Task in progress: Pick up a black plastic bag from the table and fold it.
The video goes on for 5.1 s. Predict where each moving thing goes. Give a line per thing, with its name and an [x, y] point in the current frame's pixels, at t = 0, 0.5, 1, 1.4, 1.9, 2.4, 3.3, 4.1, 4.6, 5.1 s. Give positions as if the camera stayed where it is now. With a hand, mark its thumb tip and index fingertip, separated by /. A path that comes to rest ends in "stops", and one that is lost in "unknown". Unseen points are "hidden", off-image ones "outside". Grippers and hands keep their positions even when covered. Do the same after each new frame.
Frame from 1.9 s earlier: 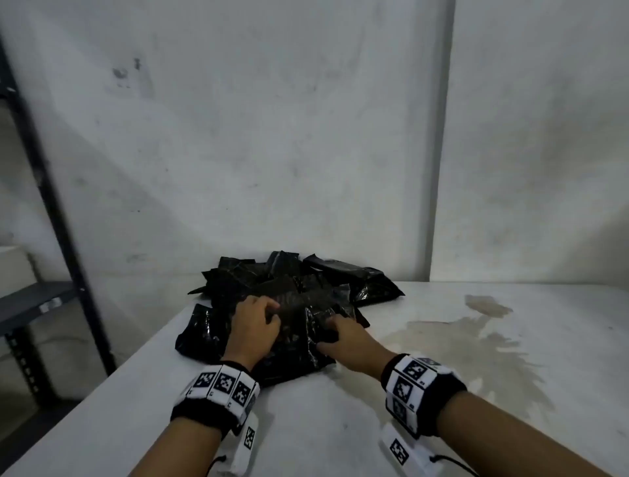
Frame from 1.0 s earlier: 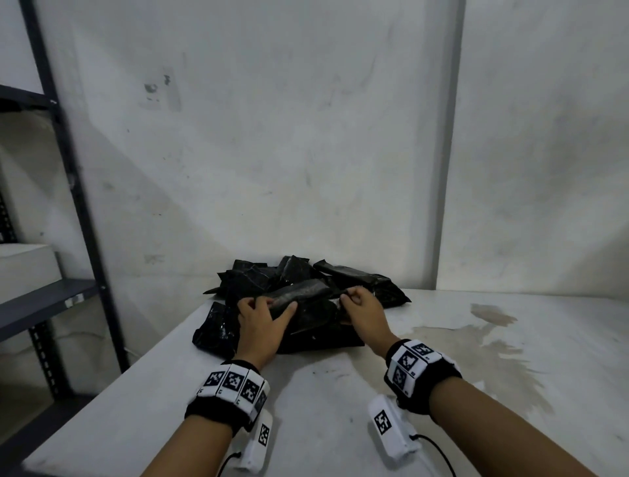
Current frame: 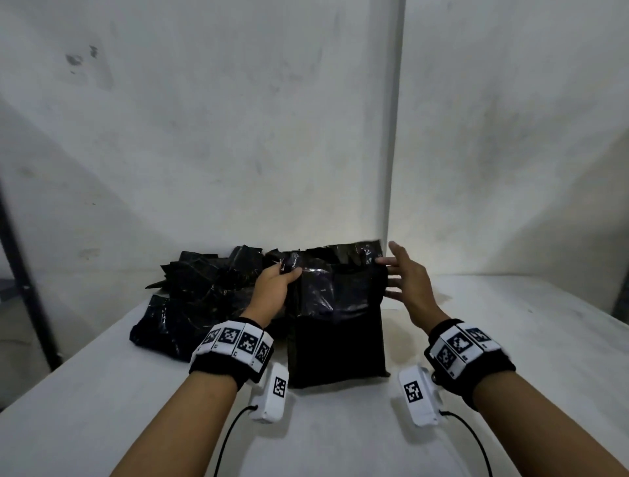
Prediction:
black plastic bag: [336, 317] [340, 329] [335, 334] [335, 335] [334, 335] [335, 337] [331, 304] [332, 301] [343, 352] [348, 358]
left hand: [300, 269]/[305, 269] [301, 273]/[307, 277] [294, 277]/[299, 281] [294, 282]/[298, 277] [296, 281]/[298, 278] [297, 284]/[300, 282] [316, 236]/[316, 237] [312, 262]/[306, 268] [324, 316]/[306, 321] [317, 314]/[316, 311]
right hand: [388, 246]/[375, 263] [370, 271]/[371, 275] [367, 278]/[363, 284] [364, 278]/[361, 282] [368, 278]/[365, 279] [371, 282]/[372, 286] [346, 243]/[354, 242] [359, 255]/[356, 258] [361, 305]/[358, 315] [371, 320]/[368, 325]

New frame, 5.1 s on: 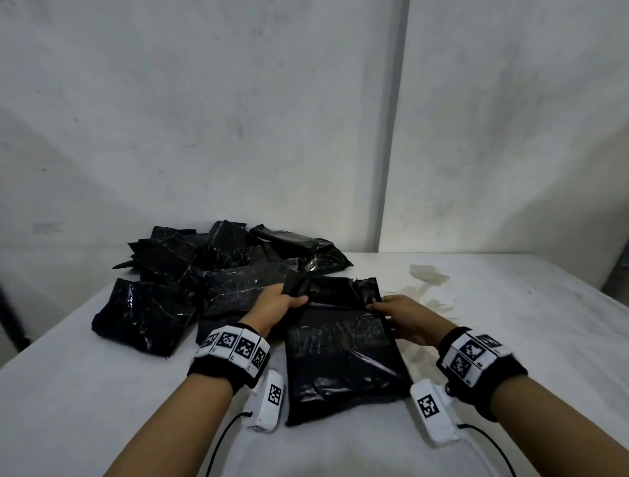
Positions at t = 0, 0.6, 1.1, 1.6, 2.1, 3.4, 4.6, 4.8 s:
left hand: [307, 301]/[306, 297] [298, 278]/[305, 278] [295, 277]/[296, 279] [294, 279]/[297, 279] [298, 284]/[307, 288] [299, 288]/[303, 302] [297, 335]/[308, 323] [297, 336]/[309, 324]
right hand: [366, 307]/[363, 311] [376, 281]/[372, 287] [380, 286]/[382, 288] [387, 285]/[381, 283] [382, 285]/[385, 291] [381, 288]/[383, 305] [383, 324]/[380, 319] [383, 326]/[380, 319]

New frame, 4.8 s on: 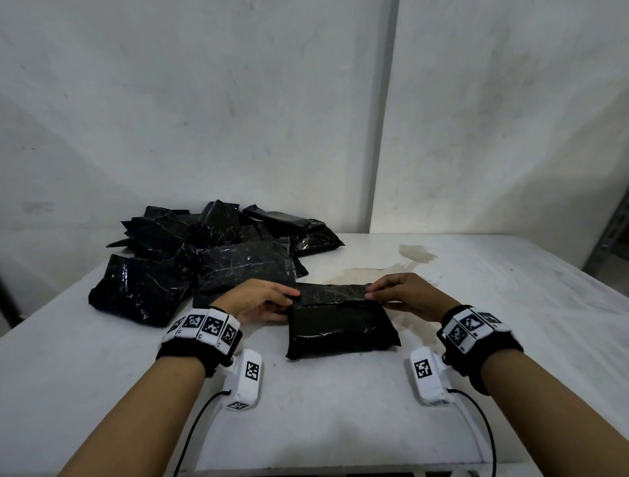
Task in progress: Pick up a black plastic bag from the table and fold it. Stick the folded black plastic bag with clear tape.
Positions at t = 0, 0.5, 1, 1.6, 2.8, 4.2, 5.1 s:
black plastic bag: [340, 320] [340, 321] [341, 321] [340, 325] [335, 323] [341, 326] [377, 334]
left hand: [288, 307]/[300, 296] [289, 310]/[304, 298] [291, 313]/[306, 304] [340, 306]/[349, 296] [299, 266]/[298, 272] [338, 316]/[342, 301] [385, 341]/[372, 313]
right hand: [370, 297]/[367, 291] [372, 302]/[368, 294] [369, 303]/[368, 298] [369, 305]/[370, 302] [353, 307]/[370, 282] [358, 299]/[368, 294] [469, 351]/[465, 339]

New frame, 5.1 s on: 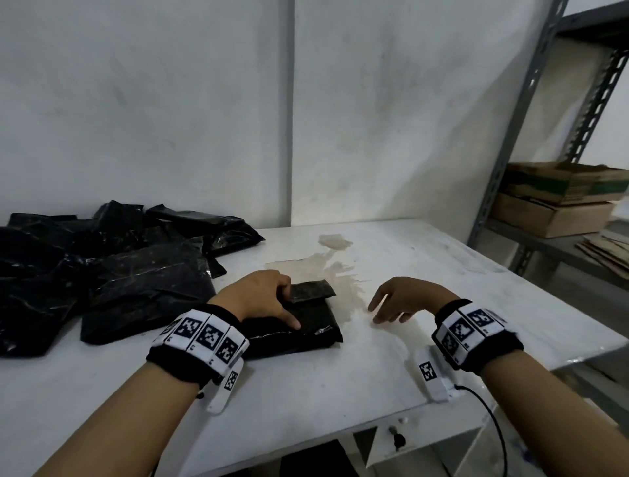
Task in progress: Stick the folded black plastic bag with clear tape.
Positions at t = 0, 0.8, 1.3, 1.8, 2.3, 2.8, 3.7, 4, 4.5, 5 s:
black plastic bag: [293, 321] [305, 332] [305, 332] [303, 333] stops
strip of clear tape: hidden hidden hidden hidden hidden [371, 327] [390, 332] [390, 329] [384, 323] [374, 319]
left hand: [300, 326]/[287, 301] [309, 336]/[297, 311] stops
right hand: [376, 323]/[373, 313] [403, 433]/[383, 365] [415, 420]/[400, 390] [409, 400]/[396, 388] [364, 298]/[347, 279] [359, 285]/[347, 285] [374, 288]/[368, 286] [372, 283]/[368, 285] [378, 259]/[367, 272] [387, 247]/[371, 262]

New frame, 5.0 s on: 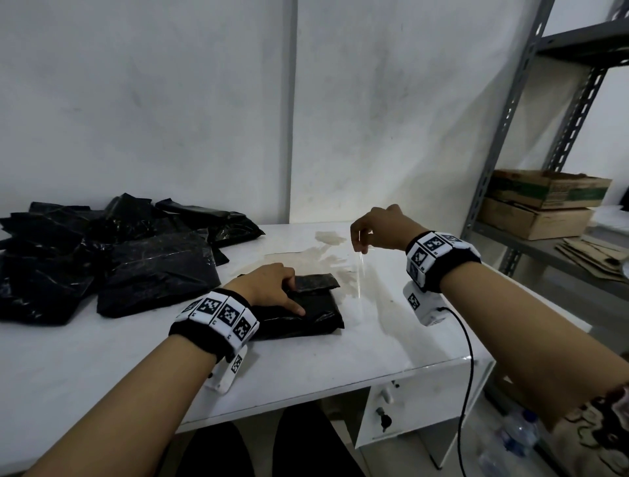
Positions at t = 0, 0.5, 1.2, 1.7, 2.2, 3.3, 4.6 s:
strip of clear tape: [362, 300] [369, 297] [374, 293] [381, 287] [326, 261] [306, 259] [339, 230]
left hand: [304, 315]/[292, 292] [303, 314]/[292, 292] [303, 314]/[291, 292] [303, 314]/[291, 292] [303, 307]/[289, 294] [275, 286]/[277, 290] [297, 305]/[287, 295]
right hand: [375, 236]/[361, 249] [377, 226]/[361, 239] [382, 225]/[366, 236] [395, 215]/[380, 224] [337, 187]/[335, 187] [348, 206]/[348, 210] [359, 158]/[359, 160]

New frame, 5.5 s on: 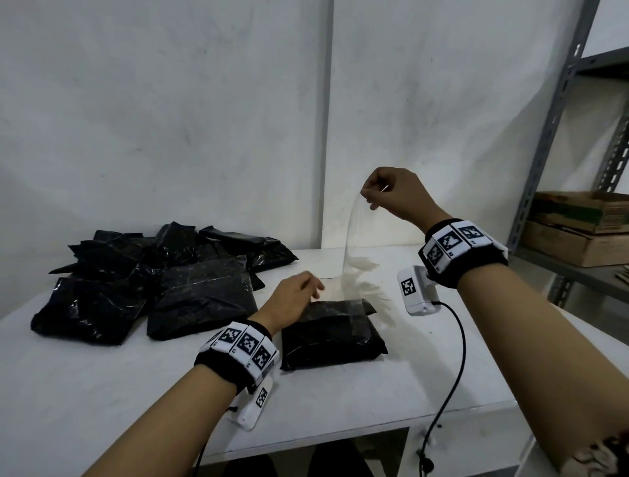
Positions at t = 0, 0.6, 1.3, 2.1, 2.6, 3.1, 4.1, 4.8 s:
strip of clear tape: [350, 261] [337, 250] [328, 298] [325, 308] [325, 314] stops
left hand: [321, 280]/[323, 290] [307, 278]/[308, 280] [277, 299]/[278, 298] [274, 310]/[274, 309] [276, 322]/[273, 324] [279, 331]/[269, 335] [278, 330]/[256, 324] [278, 326]/[269, 325]
right hand: [368, 194]/[367, 195] [385, 210]/[385, 212] [378, 286]/[385, 295] [377, 298]/[383, 307] [377, 302]/[383, 311] [369, 305]/[380, 320] [364, 311]/[399, 309] [364, 312]/[374, 317]

